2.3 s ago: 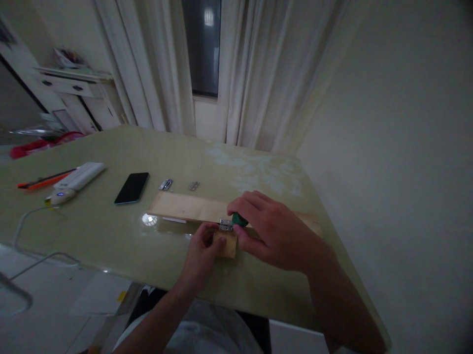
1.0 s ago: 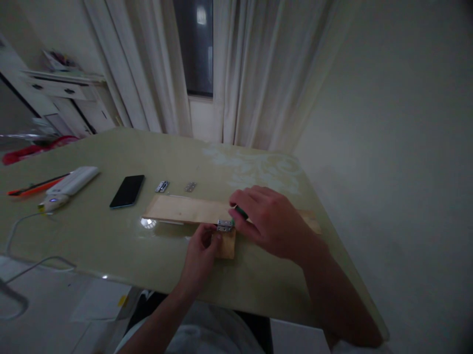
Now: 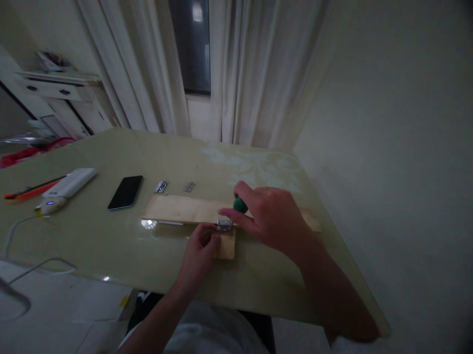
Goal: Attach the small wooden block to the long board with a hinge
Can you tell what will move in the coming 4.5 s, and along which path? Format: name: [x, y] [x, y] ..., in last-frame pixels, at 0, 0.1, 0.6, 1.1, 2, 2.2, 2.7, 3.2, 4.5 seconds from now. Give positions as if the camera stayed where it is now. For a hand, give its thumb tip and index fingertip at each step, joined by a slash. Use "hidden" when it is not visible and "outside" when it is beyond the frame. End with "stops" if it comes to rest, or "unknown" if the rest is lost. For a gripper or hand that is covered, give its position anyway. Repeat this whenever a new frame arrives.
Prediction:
green-handled screwdriver: [239, 206] [238, 208] [237, 210] [238, 208] [241, 205] [231, 213] [231, 208] [231, 209] [227, 221]
right hand: [229, 207]/[237, 202] [227, 210]/[232, 207] [229, 212]/[234, 206] [232, 209]/[230, 205] [231, 204]/[240, 202] [233, 208]/[230, 205] [230, 203]/[229, 204] [231, 203]/[230, 204] [231, 221]/[227, 219]

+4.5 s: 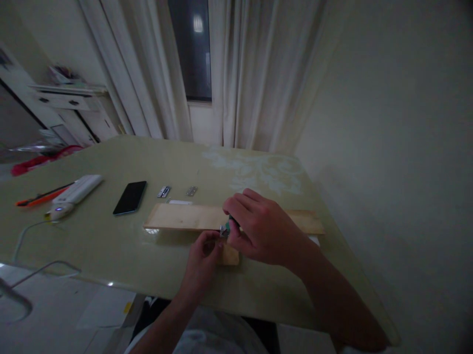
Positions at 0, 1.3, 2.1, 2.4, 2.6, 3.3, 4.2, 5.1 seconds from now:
green-handled screwdriver: [229, 224] [229, 222] [247, 210] [245, 210] [242, 218] [241, 221] [242, 220] [242, 215]
right hand: [233, 223]/[229, 222] [224, 220]/[227, 219] [245, 205]/[246, 209] [243, 206]/[242, 209] [239, 223]/[236, 217] [234, 224]/[233, 215] [234, 217]/[238, 208] [232, 213]/[238, 206]

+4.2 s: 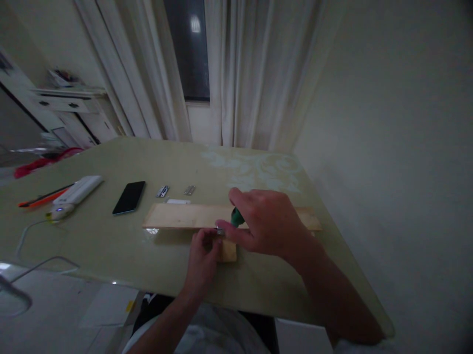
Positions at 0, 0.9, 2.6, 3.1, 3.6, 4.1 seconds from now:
green-handled screwdriver: [236, 217] [237, 212] [234, 218] [239, 211] [234, 210] [228, 211]
right hand: [229, 215]/[233, 206] [227, 211]/[233, 204] [226, 223]/[225, 215] [225, 211]/[237, 208] [233, 200]/[234, 200] [227, 202]/[228, 202]

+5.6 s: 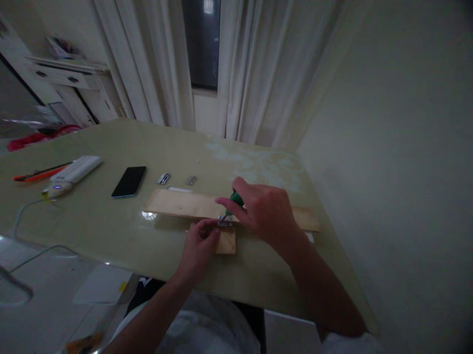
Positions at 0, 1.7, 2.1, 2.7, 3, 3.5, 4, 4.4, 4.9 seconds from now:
green-handled screwdriver: [232, 205] [228, 208] [227, 205] [224, 204] [246, 196] [264, 211] [267, 215] [258, 215] [242, 219]
right hand: [225, 199]/[230, 195] [224, 204]/[221, 199] [223, 202]/[223, 196] [218, 209]/[213, 198] [245, 185]/[248, 179] [273, 205]/[277, 196] [276, 212]/[280, 201] [268, 214]/[272, 202] [233, 219]/[236, 216]

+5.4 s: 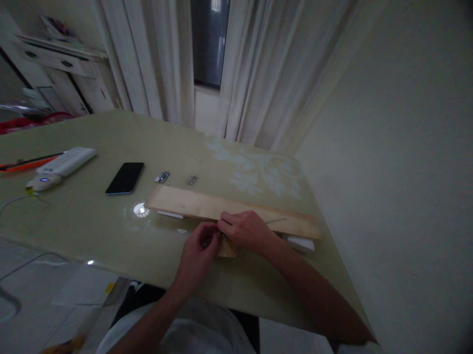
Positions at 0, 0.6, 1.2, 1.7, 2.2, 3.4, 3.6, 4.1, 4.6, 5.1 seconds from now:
green-handled screwdriver: [255, 225] [253, 220] [254, 221] [271, 209] [256, 205] [251, 211] [253, 211] [249, 210] [254, 205] [252, 203]
small wooden block: [225, 246] [223, 247] [225, 248] [229, 246] [226, 245] [225, 245] [224, 245] [224, 244] [226, 239] [227, 235]
left hand: [223, 232]/[221, 230] [221, 232]/[215, 230] [222, 232]/[215, 232] [228, 235]/[215, 232] [228, 236]/[216, 232] [225, 236]/[216, 231] [226, 236]/[217, 229] [226, 236]/[223, 227] [228, 232]/[226, 223] [228, 228]/[227, 220]
right hand: [224, 229]/[224, 229] [218, 230]/[214, 226] [220, 228]/[218, 225] [280, 187]/[281, 189] [254, 189]/[259, 190] [248, 208]/[247, 204] [247, 205]/[251, 202] [246, 208]/[248, 203] [254, 200]/[251, 193] [250, 201]/[248, 194]

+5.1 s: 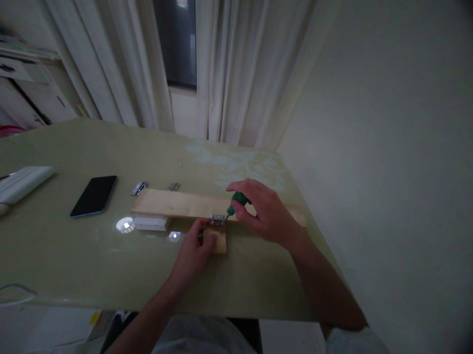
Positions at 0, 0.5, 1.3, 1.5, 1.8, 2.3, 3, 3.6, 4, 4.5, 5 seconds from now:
green-handled screwdriver: [234, 206] [233, 204] [232, 203] [230, 202] [233, 201] [230, 200] [254, 202] [227, 222] [225, 222] [226, 219] [229, 219]
small wooden block: [215, 241] [216, 241] [215, 242] [215, 242] [215, 243] [214, 243] [207, 248] stops
left hand: [216, 233]/[215, 224] [216, 231]/[217, 225] [216, 232]/[216, 225] [216, 232]/[216, 225] [217, 233]/[216, 226] [216, 233]/[215, 224] [206, 235]/[204, 234] [211, 225]/[214, 225] [214, 224]/[213, 226] stops
right hand: [232, 203]/[229, 197] [238, 199]/[238, 196] [227, 200]/[230, 197] [228, 199]/[229, 197] [231, 195]/[231, 195] [232, 190]/[232, 190] [239, 191]/[241, 195] [225, 220]/[221, 218] [224, 223]/[222, 219] [225, 224]/[223, 220] [226, 223]/[227, 221]

